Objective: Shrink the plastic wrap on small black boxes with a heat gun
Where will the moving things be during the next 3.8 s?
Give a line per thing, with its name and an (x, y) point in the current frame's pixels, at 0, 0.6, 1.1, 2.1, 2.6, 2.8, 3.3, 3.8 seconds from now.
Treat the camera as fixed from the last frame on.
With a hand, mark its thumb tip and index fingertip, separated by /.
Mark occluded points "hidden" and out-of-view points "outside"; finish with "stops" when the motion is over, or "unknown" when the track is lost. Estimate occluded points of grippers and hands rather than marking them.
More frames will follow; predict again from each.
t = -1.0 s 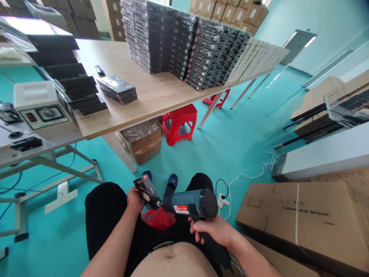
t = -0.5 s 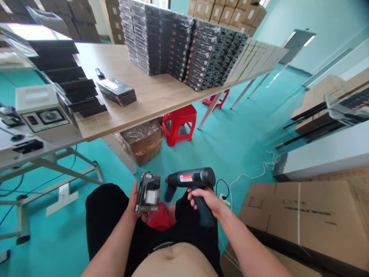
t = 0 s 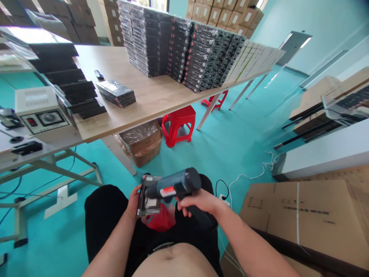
dark blue heat gun: (178, 185) (190, 188) (186, 193) (201, 196) (175, 183) (177, 201) (185, 180) (181, 192)
small black plastic-wrapped box: (149, 196) (147, 190) (144, 190) (141, 199) (146, 198) (146, 197) (147, 194) (138, 192)
left hand: (145, 186)/(154, 186) (137, 185)/(143, 186) (136, 186)/(143, 186) (141, 184)/(152, 181) (140, 185)/(148, 184) (139, 185)/(147, 184) (139, 184)/(147, 183) (134, 187)/(139, 189)
right hand: (183, 204)/(178, 201) (189, 207)/(184, 205) (186, 208)/(181, 206) (210, 213)/(200, 212) (179, 200)/(174, 199) (184, 217)/(179, 215) (184, 196)/(181, 195) (182, 209)/(176, 206)

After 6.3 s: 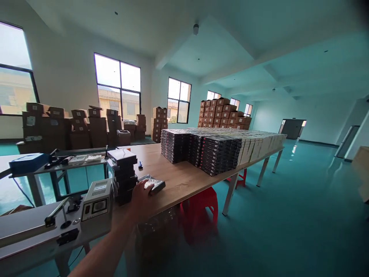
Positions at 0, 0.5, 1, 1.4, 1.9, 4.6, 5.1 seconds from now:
small black plastic-wrapped box: (152, 183) outside outside outside outside hidden hidden
left hand: (153, 193)/(152, 186) outside outside outside outside unknown

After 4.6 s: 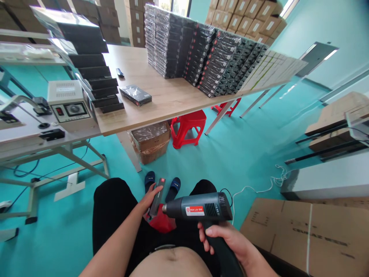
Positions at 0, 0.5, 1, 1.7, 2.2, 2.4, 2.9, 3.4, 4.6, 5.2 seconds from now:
dark blue heat gun: (202, 209) (191, 201) (193, 188) (182, 186) (193, 192) (202, 187) (203, 186) (186, 202) (195, 176) (194, 183)
right hand: (208, 231)/(199, 227) (192, 220)/(187, 217) (194, 205)/(188, 203) (184, 203)/(179, 200) (193, 210)/(188, 207) (205, 201)/(198, 199) (205, 198)/(198, 196) (190, 223)/(183, 218) (193, 190)/(189, 189) (193, 200)/(189, 198)

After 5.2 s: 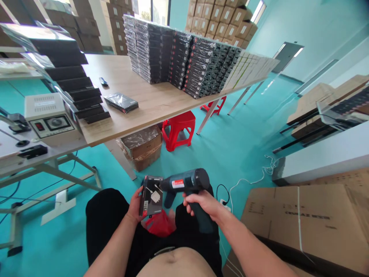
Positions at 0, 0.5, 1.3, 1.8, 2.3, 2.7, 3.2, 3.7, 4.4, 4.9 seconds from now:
dark blue heat gun: (187, 182) (185, 172) (185, 191) (186, 194) (179, 199) (174, 193) (189, 186) (190, 189) (195, 197) (191, 196)
small black plastic-wrapped box: (152, 195) (152, 196) (140, 191) (144, 192) (141, 191) (138, 192) (146, 190) (145, 190) stops
left hand: (146, 188)/(155, 189) (146, 189)/(154, 190) (138, 185)/(145, 186) (137, 186)/(142, 188) (140, 187)/(143, 187) (140, 187)/(143, 188) (136, 187)/(142, 187) (136, 188)/(142, 187) (141, 196)/(141, 189) (140, 196)/(141, 191)
right hand: (187, 199)/(183, 198) (185, 188)/(181, 187) (187, 209)/(181, 206) (185, 212)/(181, 210) (181, 219)/(177, 218) (176, 211)/(172, 208) (187, 201)/(183, 200) (191, 202)/(185, 202) (199, 213)/(192, 211) (194, 213)/(188, 211)

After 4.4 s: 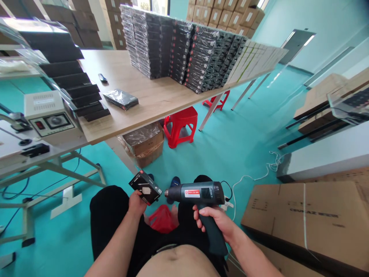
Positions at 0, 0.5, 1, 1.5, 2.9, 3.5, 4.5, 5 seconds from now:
dark blue heat gun: (198, 195) (193, 194) (192, 192) (198, 184) (190, 186) (184, 204) (192, 176) (191, 206)
small black plastic-wrapped box: (145, 188) (147, 189) (151, 193) (155, 197) (153, 196) hidden (153, 196) (148, 192)
left hand: (143, 193)/(144, 186) (143, 192)/(144, 188) (147, 192)/(149, 189) (151, 194)/(150, 193) (148, 192)/(148, 190) unknown
right hand: (202, 211)/(195, 209) (197, 212)/(190, 209) (194, 210)/(188, 208) (198, 198)/(192, 196) (192, 207)/(187, 205) (193, 224)/(188, 221) (191, 192)/(186, 190) (195, 228)/(190, 224)

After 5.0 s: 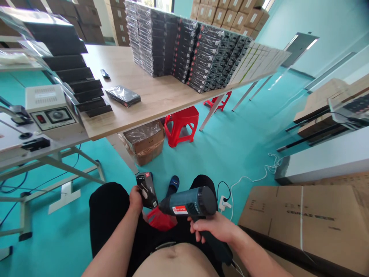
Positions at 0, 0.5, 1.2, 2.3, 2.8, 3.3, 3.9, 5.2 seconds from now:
dark blue heat gun: (191, 205) (186, 212) (192, 176) (184, 173) (192, 172) (187, 194) (184, 196) (181, 191)
small black plastic-wrapped box: (147, 190) (148, 191) (151, 191) (152, 191) (152, 191) (152, 190) (152, 189) (140, 185)
right hand: (195, 226)/(189, 222) (193, 233)/(186, 228) (193, 188)/(186, 187) (181, 189)/(177, 187) (186, 184)/(184, 183) (192, 211)/(187, 209) (189, 218)/(182, 215) (182, 207)/(178, 205)

